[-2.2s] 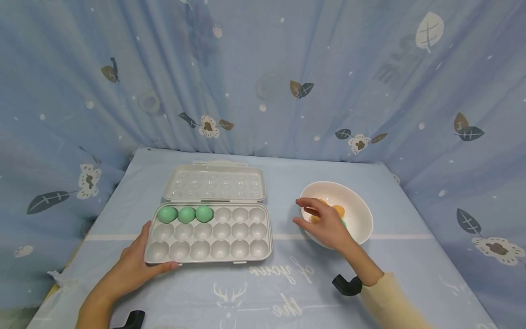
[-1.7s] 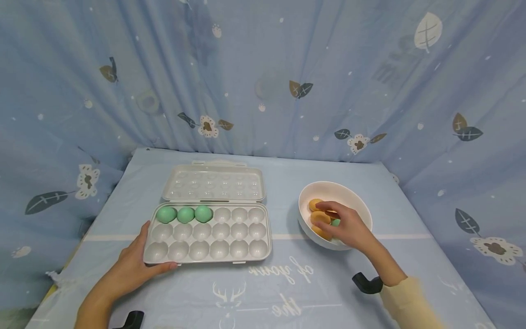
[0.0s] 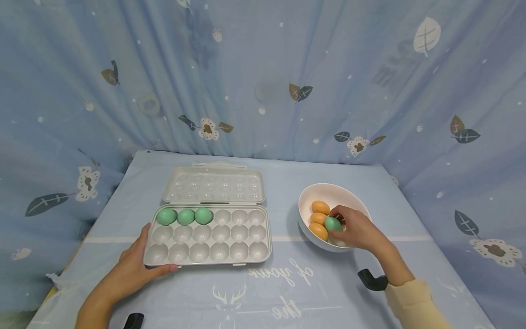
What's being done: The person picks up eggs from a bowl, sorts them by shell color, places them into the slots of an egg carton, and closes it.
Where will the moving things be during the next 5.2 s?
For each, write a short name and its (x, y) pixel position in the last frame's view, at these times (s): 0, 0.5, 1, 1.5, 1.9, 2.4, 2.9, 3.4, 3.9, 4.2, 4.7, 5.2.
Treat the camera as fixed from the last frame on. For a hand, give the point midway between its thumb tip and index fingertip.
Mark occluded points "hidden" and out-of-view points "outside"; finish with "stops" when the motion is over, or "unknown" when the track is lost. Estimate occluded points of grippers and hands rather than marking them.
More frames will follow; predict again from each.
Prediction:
green egg: (333, 225) (318, 210) (301, 203) (277, 204) (258, 206) (236, 209) (227, 212) (222, 217) stops
right hand: (327, 227) (314, 212) (298, 205) (274, 206) (255, 208) (232, 212) (221, 215) (216, 218) (227, 208) (250, 190) (286, 180) (312, 182)

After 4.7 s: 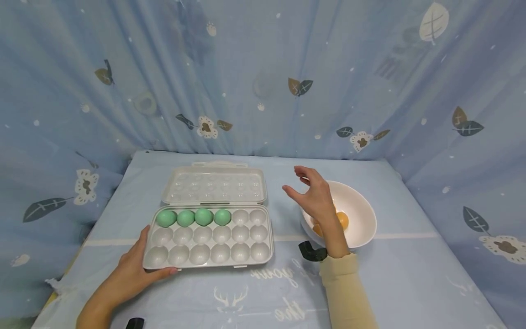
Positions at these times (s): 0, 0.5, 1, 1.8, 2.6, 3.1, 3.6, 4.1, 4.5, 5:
orange egg: (326, 207) (326, 207) (326, 206) (309, 206) (308, 199) (295, 194) (267, 197) (232, 207) (204, 216) (174, 225)
right hand: (287, 178) (313, 180) (325, 196) (305, 205) (302, 195) (290, 190) (260, 195) (224, 207) (195, 217) (164, 225)

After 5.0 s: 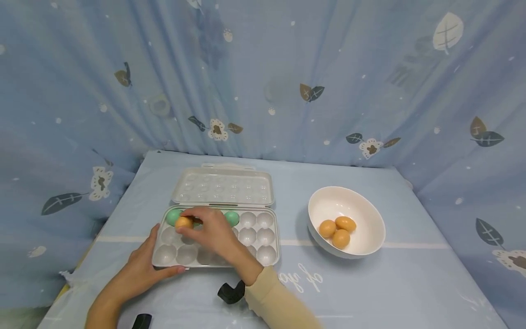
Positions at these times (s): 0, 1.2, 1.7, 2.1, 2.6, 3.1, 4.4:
orange egg: (184, 224) (170, 236) stops
right hand: (175, 224) (161, 234) (166, 229) (182, 221) (211, 215) (265, 208) (329, 200)

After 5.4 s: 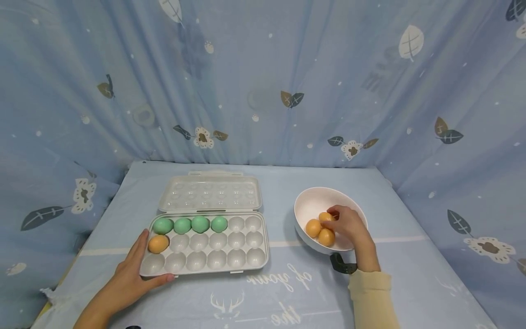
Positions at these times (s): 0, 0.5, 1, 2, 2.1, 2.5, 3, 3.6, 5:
orange egg: (326, 218) (327, 216) (327, 206) (295, 199) (291, 200) (272, 205) (246, 212) (216, 224) (178, 242)
right hand: (323, 219) (324, 216) (325, 205) (293, 200) (289, 201) (269, 206) (243, 214) (212, 227) (172, 243)

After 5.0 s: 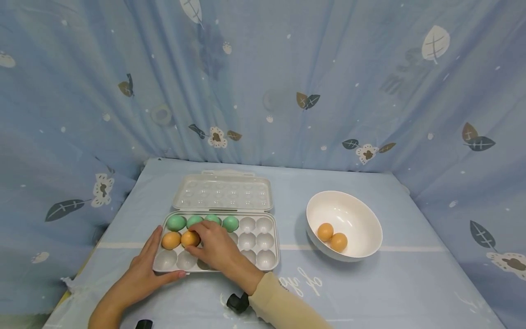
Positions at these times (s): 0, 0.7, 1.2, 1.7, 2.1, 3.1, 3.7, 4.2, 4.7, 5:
right hand: (184, 240) (194, 230) (219, 222) (246, 220) (268, 218) (316, 219) (321, 231) (318, 233) stops

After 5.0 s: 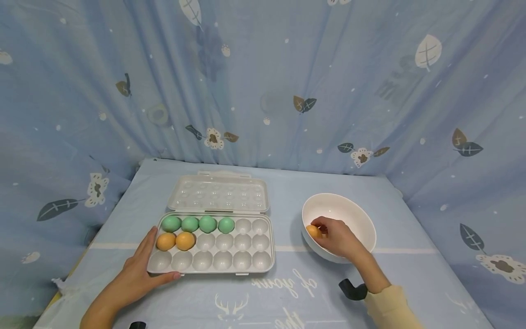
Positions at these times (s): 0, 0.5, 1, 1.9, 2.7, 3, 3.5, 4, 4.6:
orange egg: (313, 231) (309, 214) (292, 215) (248, 220) (209, 233) (203, 239) stops
right hand: (310, 233) (306, 215) (288, 216) (243, 221) (204, 236) (198, 241) (199, 242) (217, 225) (236, 216)

